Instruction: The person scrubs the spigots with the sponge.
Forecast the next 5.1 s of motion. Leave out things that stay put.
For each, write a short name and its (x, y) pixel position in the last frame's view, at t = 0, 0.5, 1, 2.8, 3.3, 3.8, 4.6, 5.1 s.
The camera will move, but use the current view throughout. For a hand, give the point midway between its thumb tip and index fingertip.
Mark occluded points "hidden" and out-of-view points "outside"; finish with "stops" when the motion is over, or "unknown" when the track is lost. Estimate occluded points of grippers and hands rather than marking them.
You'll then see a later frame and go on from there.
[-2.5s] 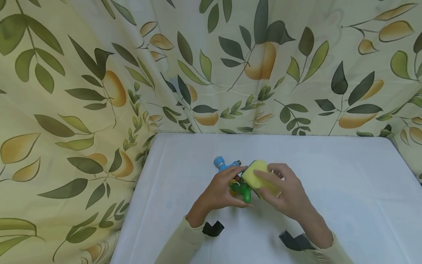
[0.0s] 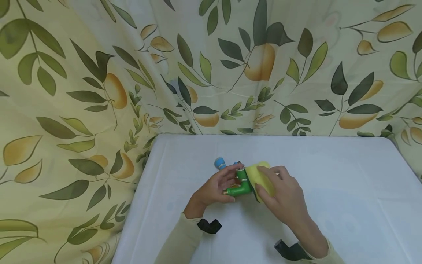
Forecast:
green spigot: (243, 187) (244, 184) (237, 186) (242, 183) (242, 171) (241, 165) stops
yellow sponge: (260, 180) (261, 176) (250, 181) (259, 176) (263, 175) (256, 179) (261, 174) (259, 178)
left hand: (247, 181) (243, 178) (245, 175) (244, 172) (241, 166) (241, 163) (240, 165) (241, 167)

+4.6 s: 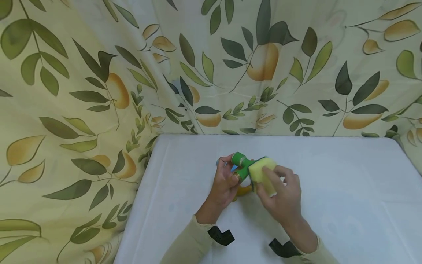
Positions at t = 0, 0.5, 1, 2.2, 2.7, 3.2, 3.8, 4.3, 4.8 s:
green spigot: (243, 168) (243, 168) (246, 171) (250, 186) (248, 187) (247, 181) (237, 179) (237, 177) (239, 175)
left hand: (243, 166) (243, 167) (246, 168) (263, 185) (264, 188) (259, 180) (254, 174) stops

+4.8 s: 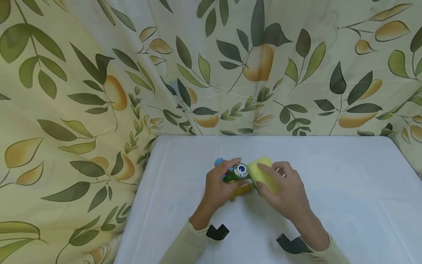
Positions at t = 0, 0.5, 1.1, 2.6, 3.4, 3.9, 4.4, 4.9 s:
green spigot: (236, 175) (243, 179) (241, 173) (235, 170) (248, 181) (239, 168) (236, 171) (237, 173)
yellow sponge: (263, 175) (265, 172) (269, 169) hidden (258, 169) (264, 169) (269, 167) (269, 166)
left hand: (252, 172) (255, 176) (249, 171) (245, 168) (260, 189) (245, 171) (240, 166) (241, 165)

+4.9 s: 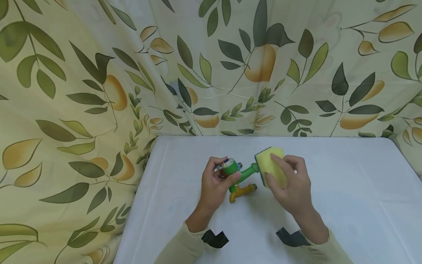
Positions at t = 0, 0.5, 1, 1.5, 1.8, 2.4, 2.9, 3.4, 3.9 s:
green spigot: (238, 175) (237, 174) (235, 174) (235, 173) (221, 154) (216, 152) stops
yellow sponge: (271, 167) (265, 170) (260, 174) (276, 167) (284, 171) (287, 175) (285, 176) (286, 172) (268, 164)
left hand: (242, 167) (241, 166) (239, 165) (236, 161) (225, 145) (219, 145) (219, 148) (216, 147) (212, 160)
right hand: (274, 169) (269, 172) (269, 171) (282, 166) (290, 169) (294, 171) (292, 173) (292, 169) (276, 162)

